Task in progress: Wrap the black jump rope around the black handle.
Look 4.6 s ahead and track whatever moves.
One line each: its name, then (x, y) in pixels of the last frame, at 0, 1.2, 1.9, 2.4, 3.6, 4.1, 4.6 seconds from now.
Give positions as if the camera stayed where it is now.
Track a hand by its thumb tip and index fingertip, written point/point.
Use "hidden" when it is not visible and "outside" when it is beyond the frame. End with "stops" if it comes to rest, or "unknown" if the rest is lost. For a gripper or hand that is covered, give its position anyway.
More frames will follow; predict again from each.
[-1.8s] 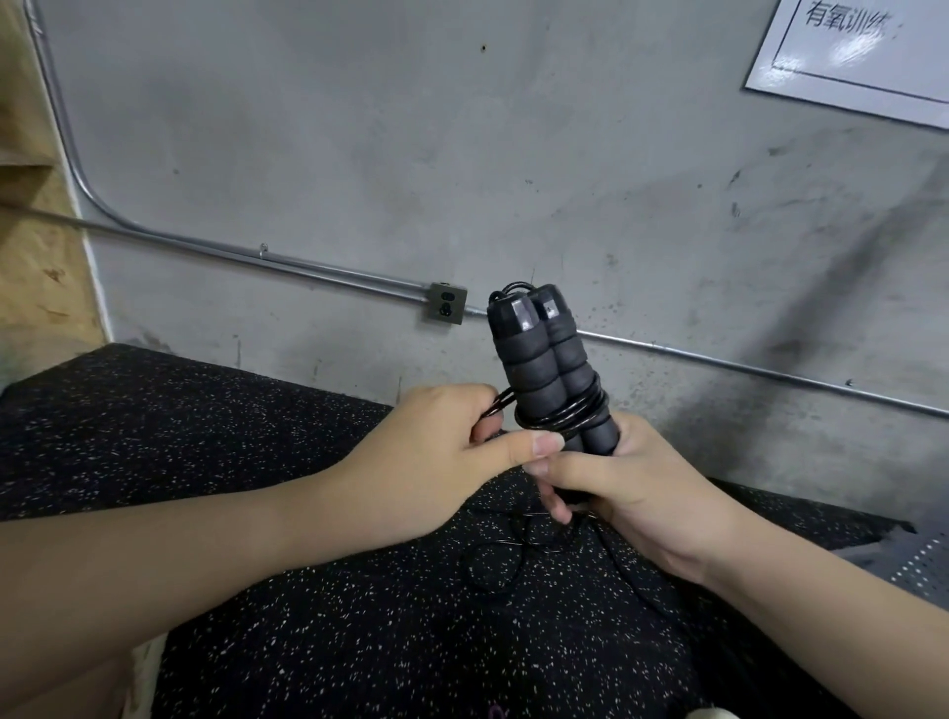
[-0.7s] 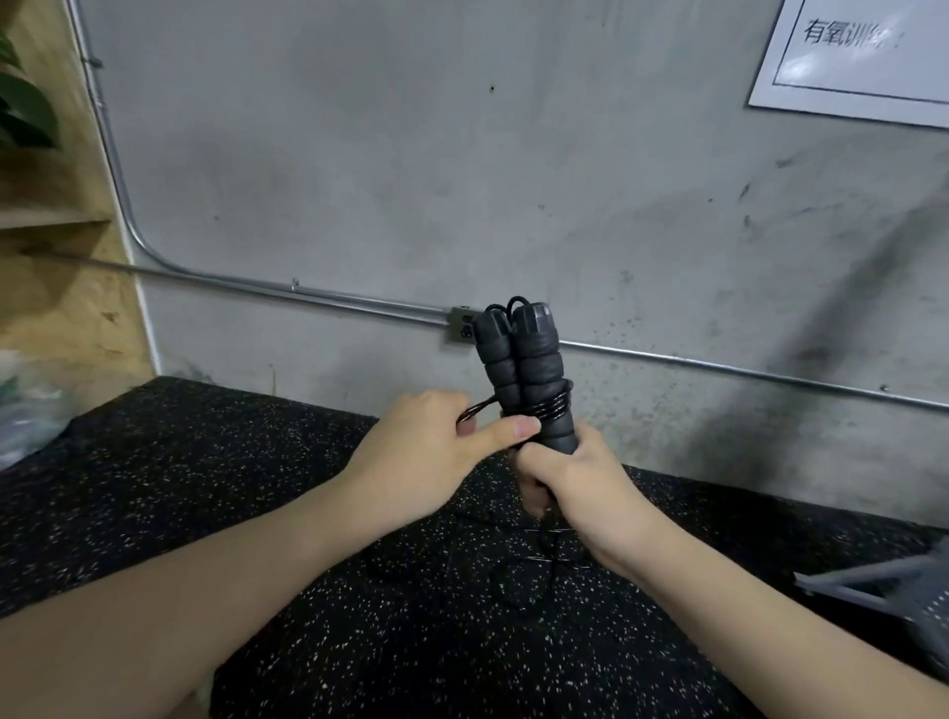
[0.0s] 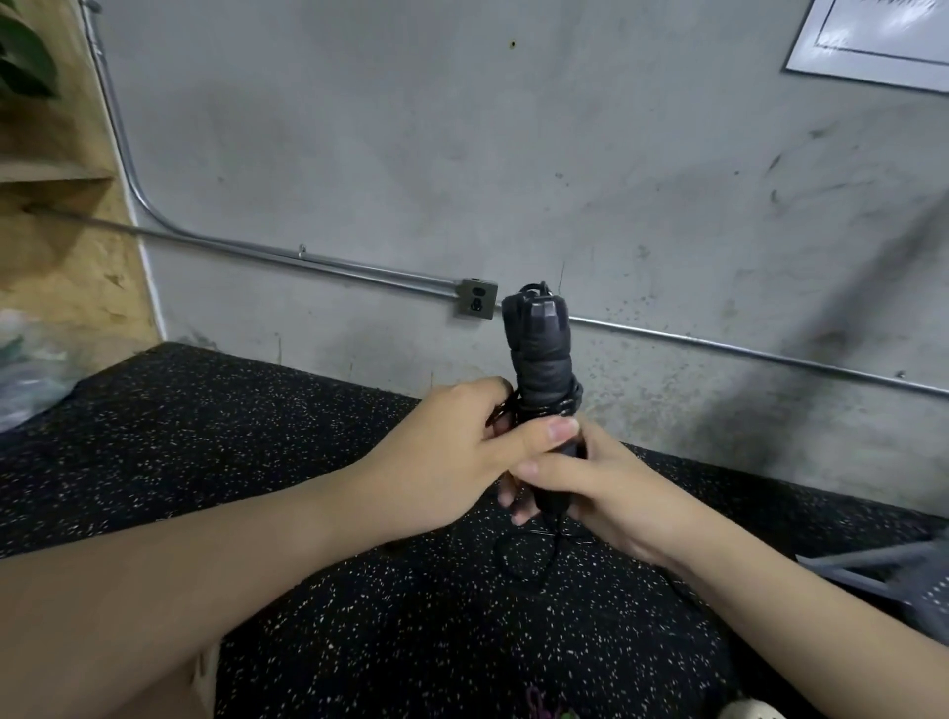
black jump rope with foam handles: (544, 397) (585, 426) (593, 391) (542, 399) (598, 400) (610, 393) (573, 373)
left hand: (573, 425)/(535, 436) (577, 423)/(555, 468) (580, 406)/(505, 437) (580, 406)/(528, 446) (622, 414)/(571, 419) (612, 426)/(496, 451) (651, 403)/(556, 443)
right hand: (502, 476)/(489, 458) (559, 500)/(540, 498) (554, 442)/(586, 473) (513, 473)/(535, 461) (553, 477)/(562, 460) (572, 473)/(583, 472) (549, 443)/(561, 438)

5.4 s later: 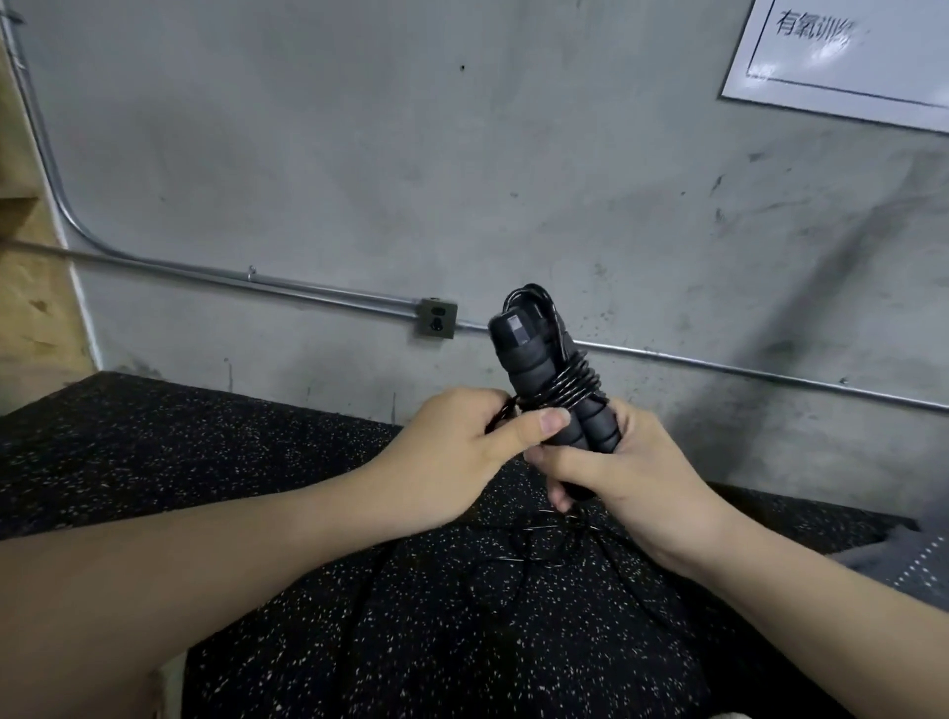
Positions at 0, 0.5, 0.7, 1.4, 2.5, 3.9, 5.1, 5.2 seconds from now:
black jump rope with foam handles: (556, 390) (542, 443) (533, 445) (527, 427) (534, 432) (553, 454) (544, 435) (538, 438)
left hand: (566, 412)/(529, 452) (544, 459)/(543, 468) (520, 467)/(536, 469) (511, 446)/(435, 481) (542, 435)/(453, 457) (535, 471)/(473, 496) (556, 446)/(469, 488) (566, 453)/(480, 493)
right hand: (525, 457)/(536, 440) (503, 500)/(520, 466) (503, 519)/(515, 499) (487, 469)/(535, 502) (495, 505)/(497, 474) (517, 513)/(526, 516) (503, 521)/(501, 506) (505, 518)/(507, 508)

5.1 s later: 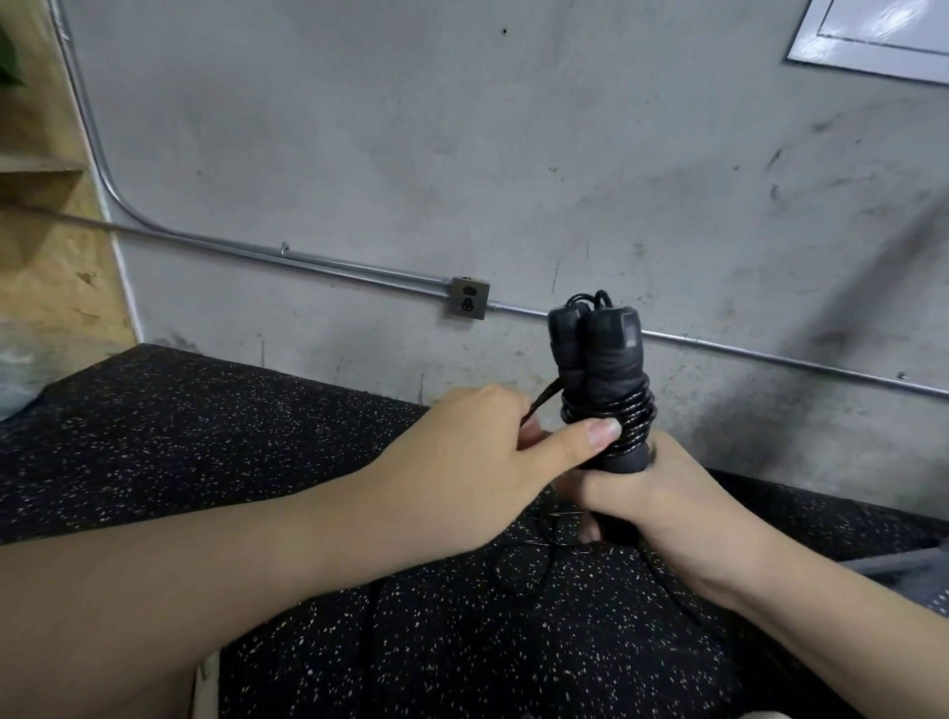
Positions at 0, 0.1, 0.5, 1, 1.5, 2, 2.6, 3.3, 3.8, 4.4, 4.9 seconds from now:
black jump rope with foam handles: (605, 412) (597, 415) (584, 419) (586, 413) (563, 414) (608, 424) (606, 407) (593, 467) (593, 423) (541, 394) (584, 423)
left hand: (622, 424)/(521, 465) (634, 431)/(533, 471) (616, 432)/(571, 458) (587, 440)/(484, 462) (580, 432)/(512, 482) (587, 442)/(485, 474) (648, 443)/(527, 470) (604, 480)/(578, 466) (576, 449)/(485, 465) (574, 399)/(578, 414) (597, 445)/(508, 464)
right hand: (557, 501)/(553, 486) (558, 499)/(559, 488) (526, 513)/(519, 476) (538, 503)/(546, 477) (510, 484)/(524, 482) (563, 517)/(599, 523) (577, 467)/(589, 470) (560, 564)/(526, 518) (551, 512)/(563, 486) (505, 490)/(530, 474) (544, 518)/(563, 515)

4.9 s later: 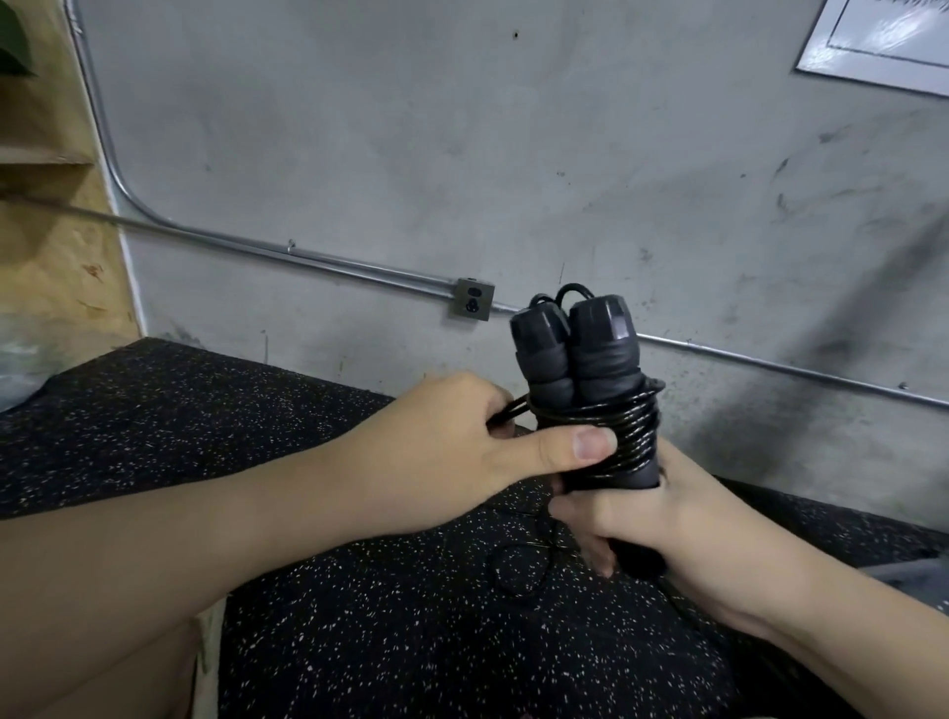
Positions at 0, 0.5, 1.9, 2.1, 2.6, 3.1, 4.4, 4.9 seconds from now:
black jump rope with foam handles: (596, 424) (581, 430) (624, 450) (632, 439) (639, 420) (579, 434) (615, 460) (622, 425)
left hand: (612, 445)/(518, 463) (652, 475)/(556, 457) (622, 455)/(587, 461) (617, 439)/(526, 478) (603, 429)/(525, 467) (620, 452)/(553, 489) (596, 450)/(599, 443) (617, 437)/(504, 468)
right hand: (555, 516)/(573, 515) (554, 492)/(567, 493) (590, 532)/(549, 518) (580, 535)/(583, 519) (584, 465)/(629, 489) (557, 501)/(568, 461) (607, 536)/(569, 526) (586, 502)/(634, 520)

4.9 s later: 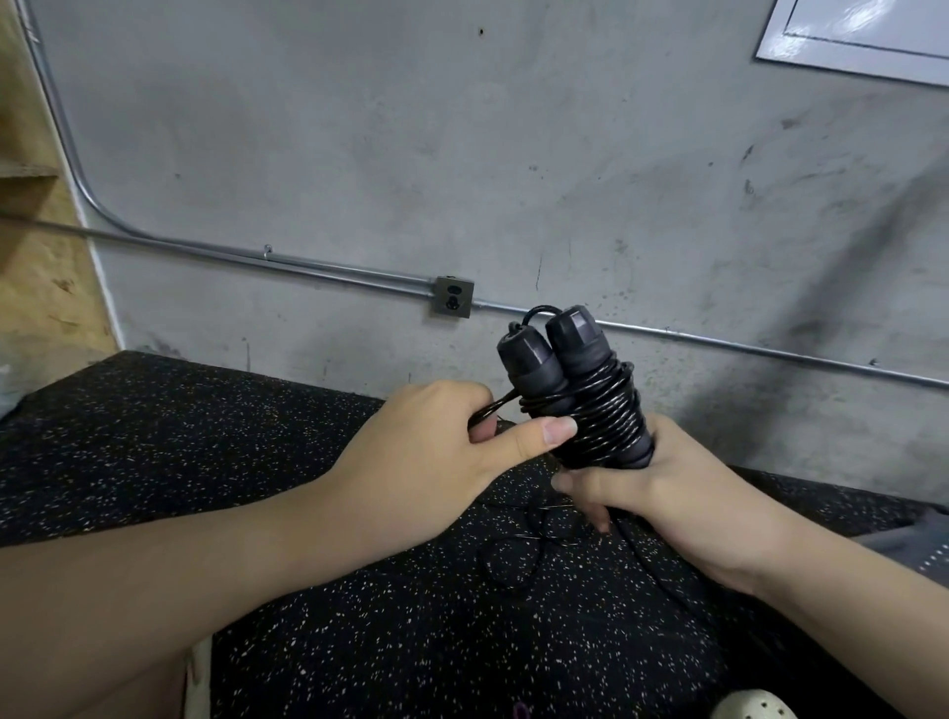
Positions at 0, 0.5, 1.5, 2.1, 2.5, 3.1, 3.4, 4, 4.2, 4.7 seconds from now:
black jump rope with foam handles: (584, 411) (550, 434) (557, 456) (553, 437) (578, 430) (567, 410) (537, 417) (553, 470) (555, 468) (607, 447)
left hand: (575, 421)/(474, 458) (578, 441)/(487, 480) (546, 438)/(469, 465) (576, 447)/(543, 440) (571, 456)/(549, 433) (573, 426)/(509, 455) (553, 419)/(522, 451) (559, 471)/(554, 473) (574, 475)/(559, 463) (526, 424)/(528, 373)
right hand: (555, 488)/(601, 502) (516, 495)/(516, 483) (527, 547)/(533, 528) (511, 505)/(518, 466) (541, 521)/(552, 515) (532, 462)/(550, 467) (501, 486)/(520, 467) (533, 417)/(499, 447) (530, 414)/(504, 457) (603, 369)/(548, 423)

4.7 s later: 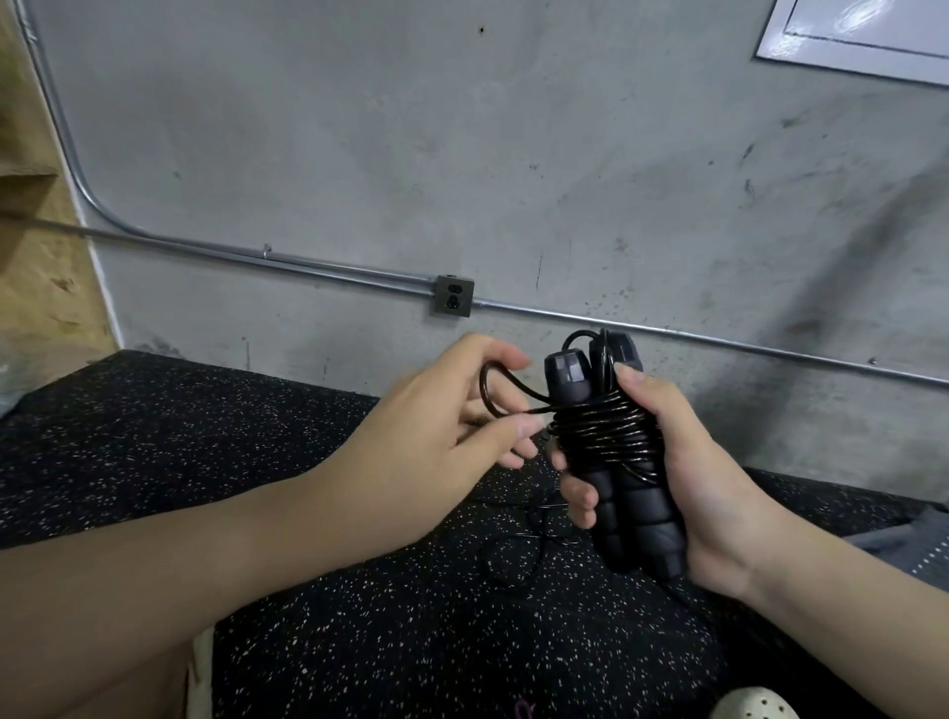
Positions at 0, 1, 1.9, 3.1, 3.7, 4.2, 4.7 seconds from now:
black jump rope with foam handles: (611, 445) (625, 444) (600, 441) (607, 440) (595, 464) (588, 485) (597, 499)
left hand: (530, 422)/(532, 371) (552, 403)/(554, 330) (596, 403)/(592, 345) (574, 360)/(575, 350) (549, 387)/(574, 372) (553, 413)/(536, 404) (554, 435)/(549, 416)
right hand: (606, 367)/(552, 420) (619, 357)/(546, 407) (601, 352)/(526, 400) (611, 397)/(555, 437) (588, 421)/(554, 464) (577, 427)/(528, 484) (581, 434)/(533, 500)

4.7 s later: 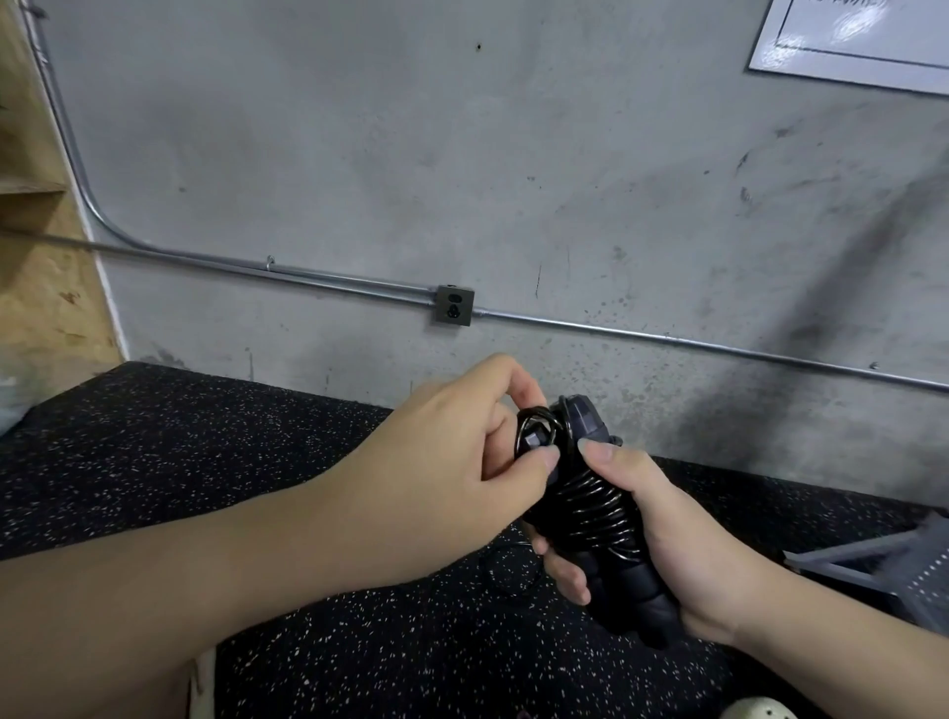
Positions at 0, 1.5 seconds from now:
black jump rope with foam handles: (589, 510) (586, 543)
left hand: (547, 446)/(541, 428) (506, 437)/(496, 447)
right hand: (573, 446)/(527, 510) (547, 473)/(473, 485)

